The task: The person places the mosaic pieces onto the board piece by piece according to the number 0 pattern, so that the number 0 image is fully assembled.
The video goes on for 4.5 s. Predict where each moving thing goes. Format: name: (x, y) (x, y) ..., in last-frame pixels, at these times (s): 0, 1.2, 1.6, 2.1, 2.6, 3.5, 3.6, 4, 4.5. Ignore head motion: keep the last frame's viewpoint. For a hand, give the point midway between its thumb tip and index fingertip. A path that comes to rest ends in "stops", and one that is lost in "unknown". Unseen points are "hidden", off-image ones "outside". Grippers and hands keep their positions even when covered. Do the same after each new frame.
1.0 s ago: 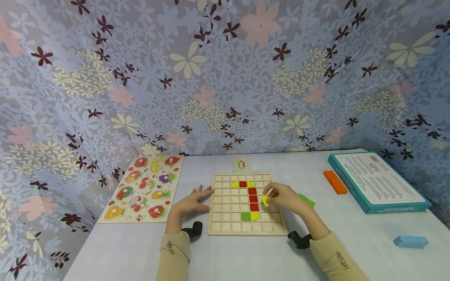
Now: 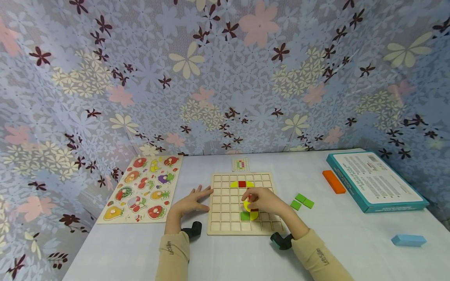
yellow quarter-circle mosaic piece: (247, 206) (236, 215) stops
right hand: (250, 202) (240, 211) (240, 212) (243, 208) (262, 190) (297, 192) (300, 193) (301, 195) (300, 191)

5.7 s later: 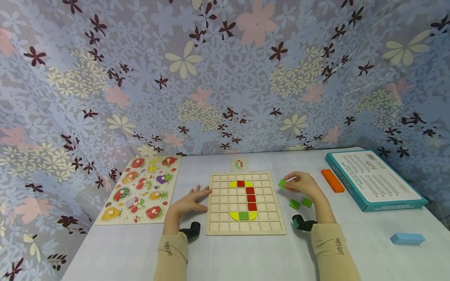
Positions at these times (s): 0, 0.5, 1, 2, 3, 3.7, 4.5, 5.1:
green square mosaic piece: (283, 184) (274, 185) (262, 184) (237, 190) (233, 191) stops
right hand: (288, 181) (280, 182) (267, 181) (243, 185) (240, 188) (243, 188) (259, 188) (270, 190)

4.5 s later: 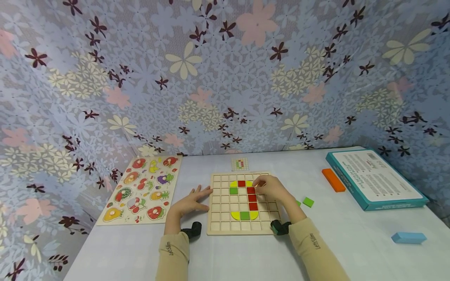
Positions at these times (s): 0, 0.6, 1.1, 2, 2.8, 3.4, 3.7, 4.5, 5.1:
green square mosaic piece: (298, 203) (298, 203) (298, 203) (293, 205) (286, 197) (276, 187) (268, 186) (243, 189) (234, 197)
right hand: (260, 187) (271, 189) (281, 194) (298, 204) (289, 196) (281, 186) (273, 184) (249, 186) (240, 194)

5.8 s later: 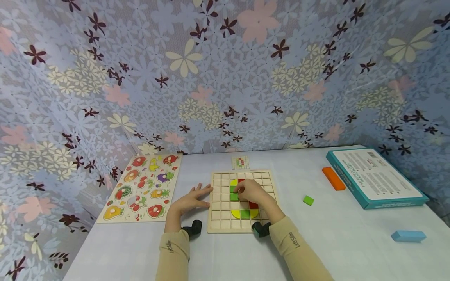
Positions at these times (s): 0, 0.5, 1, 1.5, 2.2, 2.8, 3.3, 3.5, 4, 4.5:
green square mosaic piece: (308, 201) (308, 201) (308, 201) (308, 201) (308, 201) (308, 199) (308, 199) (307, 200) (304, 198) (298, 195)
right hand: (242, 194) (249, 191) (262, 194) (279, 195) (304, 196) (310, 199) (310, 199) (310, 198) (307, 195) (301, 192)

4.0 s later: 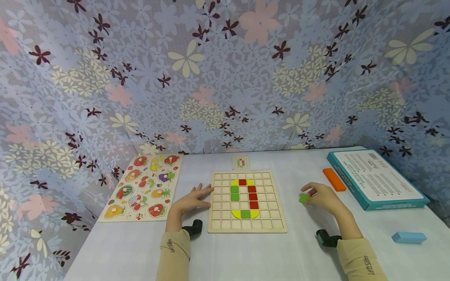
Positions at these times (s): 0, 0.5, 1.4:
green square mosaic piece: (304, 198) (298, 195) (263, 187)
right hand: (308, 196) (302, 192) (268, 183)

